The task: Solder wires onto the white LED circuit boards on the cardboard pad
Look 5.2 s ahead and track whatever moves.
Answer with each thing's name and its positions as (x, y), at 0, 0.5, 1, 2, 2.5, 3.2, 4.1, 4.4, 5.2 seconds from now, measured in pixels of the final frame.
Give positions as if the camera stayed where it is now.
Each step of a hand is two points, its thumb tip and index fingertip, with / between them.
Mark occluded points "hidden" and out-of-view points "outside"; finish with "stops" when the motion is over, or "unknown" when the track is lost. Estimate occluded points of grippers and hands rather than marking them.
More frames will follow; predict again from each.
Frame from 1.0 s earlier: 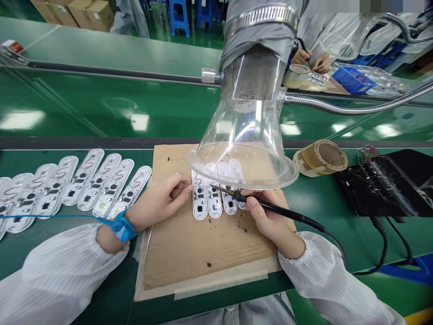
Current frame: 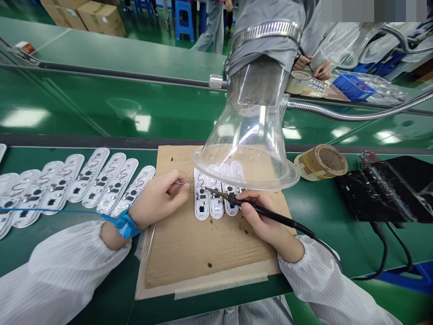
black soldering iron: (257, 209) (257, 210) (257, 209) (257, 209) (258, 209) (257, 209) (257, 208) (256, 208) (271, 209)
right hand: (241, 204)/(236, 199) (239, 204)/(234, 197) (240, 204)/(235, 198) (239, 204)/(234, 198) (240, 204)/(235, 198) (240, 203)/(236, 197) (240, 202)/(236, 197) (240, 202)/(236, 197) (257, 200)/(252, 196)

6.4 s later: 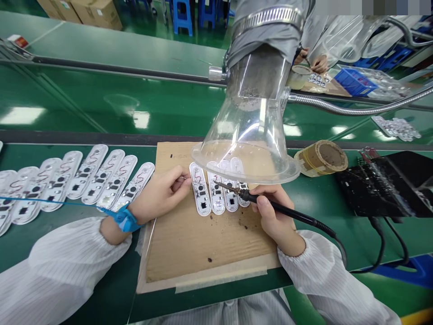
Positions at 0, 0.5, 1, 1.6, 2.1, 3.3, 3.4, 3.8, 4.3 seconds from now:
black soldering iron: (271, 206) (266, 205) (272, 203) (273, 204) (275, 199) (264, 201) stops
thin solder wire: (190, 180) (189, 180) (191, 179) (185, 172) (191, 178) (190, 188) stops
left hand: (189, 181)/(188, 185) (187, 181)/(186, 185) (192, 180)/(191, 181) (187, 171)/(185, 175) (193, 175)/(196, 178) (186, 186)/(180, 191) stops
right hand: (255, 197)/(251, 194) (252, 199)/(249, 195) (260, 196)/(255, 194) (258, 195)/(254, 195) (267, 192)/(260, 191) (249, 194)/(245, 194) (250, 194)/(245, 194) (250, 193)/(246, 193) (250, 191)/(245, 192)

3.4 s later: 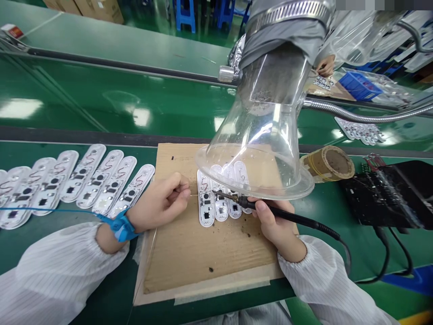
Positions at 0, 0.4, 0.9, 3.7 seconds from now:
black soldering iron: (270, 210) (271, 210) (270, 209) (276, 204)
right hand: (255, 203)/(249, 201) (255, 201)/(250, 200) (255, 199)/(249, 200) (264, 194)/(254, 194)

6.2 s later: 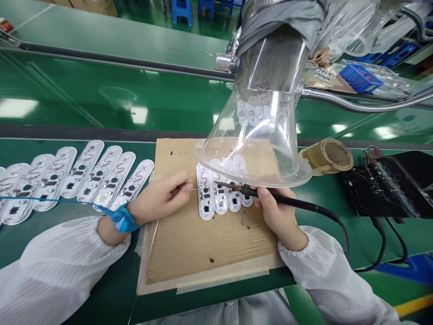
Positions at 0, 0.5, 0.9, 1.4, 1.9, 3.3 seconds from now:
black soldering iron: (273, 197) (285, 193) (284, 202) (273, 206) (270, 203) (302, 209)
left hand: (189, 184)/(181, 195) (188, 182)/(182, 193) (189, 190)/(184, 200) (189, 194)/(183, 203) (188, 184)/(183, 195) (191, 193)/(187, 203)
right hand: (258, 188)/(251, 188) (279, 184)/(274, 189) (280, 194)/(270, 196) (264, 199)/(256, 200) (257, 195)/(250, 194) (292, 195)/(284, 196)

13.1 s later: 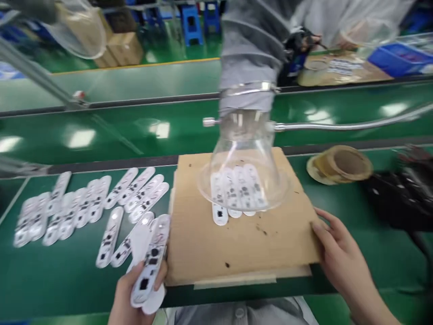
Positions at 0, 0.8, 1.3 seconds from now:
brown cardboard pad: (240, 212) (240, 198) (243, 209)
bunch of white LED circuit boards: (150, 262) (201, 228) (227, 212)
right hand: (314, 221)/(310, 213) (305, 205)/(301, 198) (257, 233)/(247, 215)

